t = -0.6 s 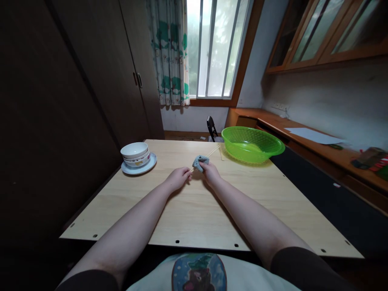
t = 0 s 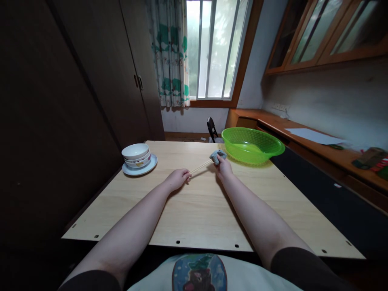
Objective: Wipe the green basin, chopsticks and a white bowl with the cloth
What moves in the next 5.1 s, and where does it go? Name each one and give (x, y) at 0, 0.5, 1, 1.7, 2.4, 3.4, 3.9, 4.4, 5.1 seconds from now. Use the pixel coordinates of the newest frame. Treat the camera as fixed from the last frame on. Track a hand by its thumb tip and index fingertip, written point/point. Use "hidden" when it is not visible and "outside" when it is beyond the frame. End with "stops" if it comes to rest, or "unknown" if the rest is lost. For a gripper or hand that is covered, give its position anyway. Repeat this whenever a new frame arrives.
gray-blue cloth: (217, 156) (212, 157) (196, 168) (225, 156) (195, 167) (195, 166) (195, 169) (196, 168) (209, 159)
pair of wooden chopsticks: (202, 166) (198, 154) (202, 159) (202, 166) (200, 158) (200, 157) (204, 160) (205, 161) (197, 164)
left hand: (191, 174)/(191, 179) (189, 169)/(189, 171) (193, 173)/(194, 176) (190, 174)/(189, 179) (188, 171)/(189, 171) (192, 171)/(192, 175) (193, 173)/(192, 177) (191, 171)/(190, 175) (185, 168)/(181, 172)
right hand: (216, 154)/(217, 153) (213, 155)/(211, 156) (195, 168)/(194, 166) (223, 153)/(225, 154) (193, 165)/(193, 165) (192, 168)/(191, 166) (190, 169)/(190, 167) (193, 167)/(191, 166) (206, 156)/(205, 157)

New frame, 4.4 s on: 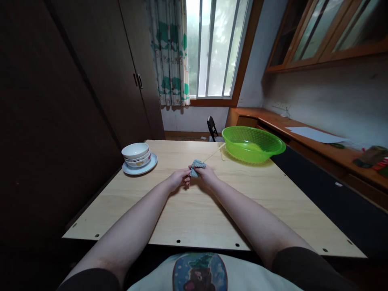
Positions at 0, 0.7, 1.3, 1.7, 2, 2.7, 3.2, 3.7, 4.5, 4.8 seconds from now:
gray-blue cloth: (196, 167) (209, 159) (217, 156) (210, 158) (195, 166) (211, 159) (210, 162) (196, 173) (201, 167) (203, 165)
pair of wooden chopsticks: (206, 160) (197, 163) (194, 162) (191, 149) (203, 158) (196, 165) (187, 162) (176, 163) (188, 180) (190, 178)
left hand: (192, 170)/(190, 174) (185, 167)/(182, 171) (178, 164)/(175, 169) (180, 163)/(179, 167) (191, 170)/(190, 174) (186, 169)/(183, 173) (173, 160)/(173, 162) (178, 159)/(180, 164) (195, 173)/(191, 180) (196, 173)/(191, 180)
right hand: (193, 166)/(191, 165) (206, 155)/(205, 156) (216, 152)/(216, 153) (211, 153)/(208, 155) (192, 167)/(189, 166) (210, 153)/(208, 156) (206, 158)/(207, 159) (190, 171)/(191, 171) unknown

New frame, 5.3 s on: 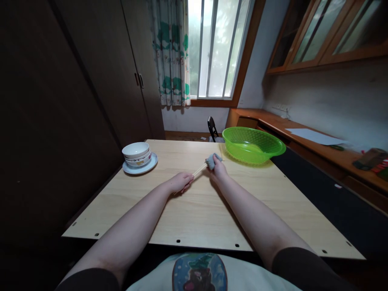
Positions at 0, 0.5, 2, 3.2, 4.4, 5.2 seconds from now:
gray-blue cloth: (212, 160) (201, 164) (212, 160) (219, 158) (198, 180) (198, 180)
pair of wooden chopsticks: (194, 176) (192, 171) (192, 169) (191, 169) (190, 167) (222, 149)
left hand: (195, 175)/(191, 182) (192, 169)/(190, 178) (189, 171)/(187, 178) (189, 172)/(186, 177) (188, 170)/(186, 176) (181, 166)/(180, 164)
right hand: (213, 154)/(211, 156) (203, 158)/(195, 161) (210, 155)/(210, 157) (218, 152)/(216, 154) (204, 160)/(203, 156) (225, 150)/(223, 148)

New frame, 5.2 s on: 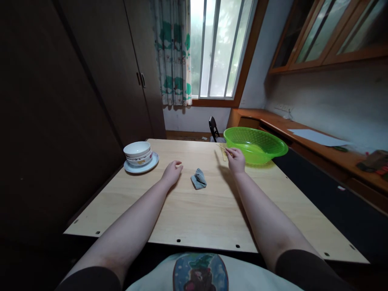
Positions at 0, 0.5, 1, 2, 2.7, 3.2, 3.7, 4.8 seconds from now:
pair of wooden chopsticks: (224, 149) (216, 157) (215, 153) stops
left hand: (182, 165)/(181, 163) (183, 166)/(184, 165) (184, 167)/(185, 166) (184, 167)/(185, 166) (184, 168)/(185, 167) (184, 168)/(186, 167) (186, 167)/(187, 169) (198, 188)/(202, 185)
right hand: (226, 150)/(225, 148) (216, 164)/(214, 163) (215, 165)/(215, 165) (211, 166)/(215, 168) (211, 167)/(213, 166) (211, 165)/(212, 162) (202, 177)/(201, 169) (209, 169)/(210, 170)

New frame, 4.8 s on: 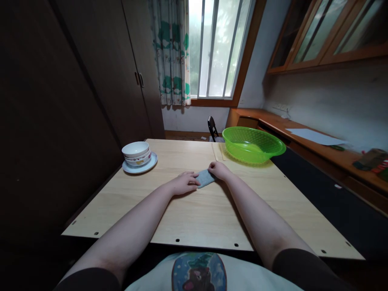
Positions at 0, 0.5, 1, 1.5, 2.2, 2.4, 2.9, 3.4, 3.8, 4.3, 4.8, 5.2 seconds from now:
gray-blue cloth: (205, 178) (205, 178) (205, 177) (206, 177) (204, 179) (203, 180) (193, 175) (192, 174) (195, 173) (195, 172) (198, 174) (198, 174)
white bowl: (135, 150) (135, 150) (135, 150) (135, 150) (135, 150) (135, 150) (135, 150) (135, 150) (135, 148) (135, 148) (163, 137) (177, 152)
left hand: (196, 188)/(200, 185) (196, 187)/(201, 180) (194, 180)/(197, 174) (195, 181)/(199, 177) (194, 179)/(195, 172) (195, 180)/(195, 171) (192, 171)/(190, 171) (179, 160)/(179, 159) (155, 151)/(152, 149) (143, 153)/(143, 154) (165, 148)/(165, 150) (179, 163)/(180, 164)
right hand: (208, 169)/(209, 170) (207, 173)/(208, 169) (211, 170)/(209, 168) (209, 169)/(211, 170) (206, 176)/(207, 171) (205, 178)/(207, 173) (195, 175)/(194, 170) (194, 170)/(193, 170) (197, 168)/(195, 168) (197, 168)/(195, 168) (202, 166)/(204, 163) (212, 165)/(214, 161)

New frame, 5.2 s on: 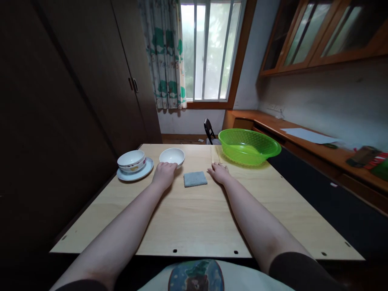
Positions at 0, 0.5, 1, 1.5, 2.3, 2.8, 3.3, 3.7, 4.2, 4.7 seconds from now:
gray-blue cloth: (195, 179) (195, 179) (195, 179) (192, 180) (193, 178) (206, 162) (190, 174) (189, 179) (192, 174) (191, 176)
white bowl: (172, 158) (173, 163) (171, 165) (171, 164) (173, 166) (183, 165) (190, 164) (191, 166) (186, 164) (186, 164)
left hand: (175, 168)/(176, 170) (175, 173)/(177, 173) (174, 172)/(175, 174) (174, 169)/(174, 167) (170, 173)/(170, 167) (180, 173)/(179, 162) (185, 173)/(180, 158) (184, 173)/(181, 160) (181, 171)/(175, 158) (181, 172)/(176, 158)
right hand: (208, 168)/(211, 164) (206, 168)/(210, 162) (207, 169)/(211, 163) (194, 178)/(194, 167) (196, 176)/(199, 174) (211, 159)/(210, 158) (191, 178)/(191, 174) (188, 185)/(185, 175) (196, 167)/(196, 169) (192, 173)/(193, 174)

